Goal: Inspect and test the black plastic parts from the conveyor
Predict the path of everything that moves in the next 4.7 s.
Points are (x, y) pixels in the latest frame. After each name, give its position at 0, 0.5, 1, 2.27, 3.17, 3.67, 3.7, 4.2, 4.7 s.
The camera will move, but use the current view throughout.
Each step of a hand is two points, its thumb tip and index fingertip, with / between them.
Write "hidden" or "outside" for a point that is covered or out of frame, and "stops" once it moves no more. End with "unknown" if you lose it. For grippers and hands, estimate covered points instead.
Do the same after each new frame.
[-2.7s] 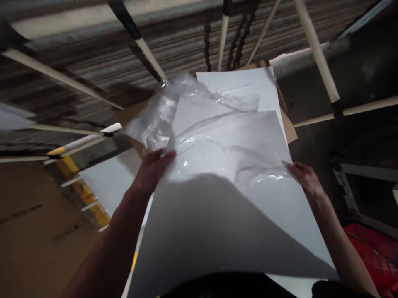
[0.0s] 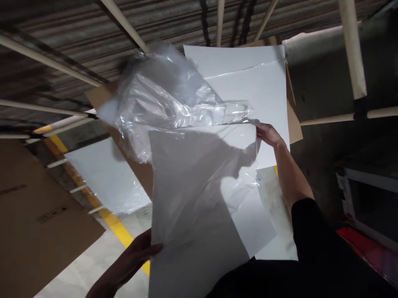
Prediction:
white sheets in clear plastic bag: (202, 207) (201, 197) (201, 198) (229, 189) hidden hidden hidden outside (280, 228)
left hand: (164, 245)/(170, 232) (167, 242)/(174, 231) (170, 253)/(178, 243) (143, 264)/(145, 254) (364, 297)/(360, 262) unknown
right hand: (255, 122)/(257, 127) (251, 112)/(256, 113) (253, 149)/(256, 148) unknown

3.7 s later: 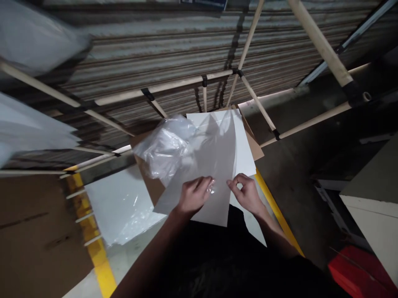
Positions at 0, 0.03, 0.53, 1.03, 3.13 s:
white sheets in clear plastic bag: (205, 170) (203, 173) (212, 172) (223, 181) outside
left hand: (212, 180)/(213, 182) (211, 183)/(213, 185) (219, 187)/(218, 189) (178, 187)/(180, 186) outside
right hand: (229, 180)/(235, 189) (229, 183)/(235, 190) (236, 189)/(232, 189) (250, 196)/(248, 184) outside

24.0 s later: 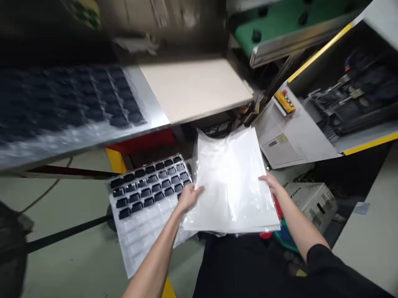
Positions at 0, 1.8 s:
left hand: (208, 186)/(206, 192) (224, 130)/(222, 134)
right hand: (258, 178)/(257, 174) (262, 46)/(261, 53)

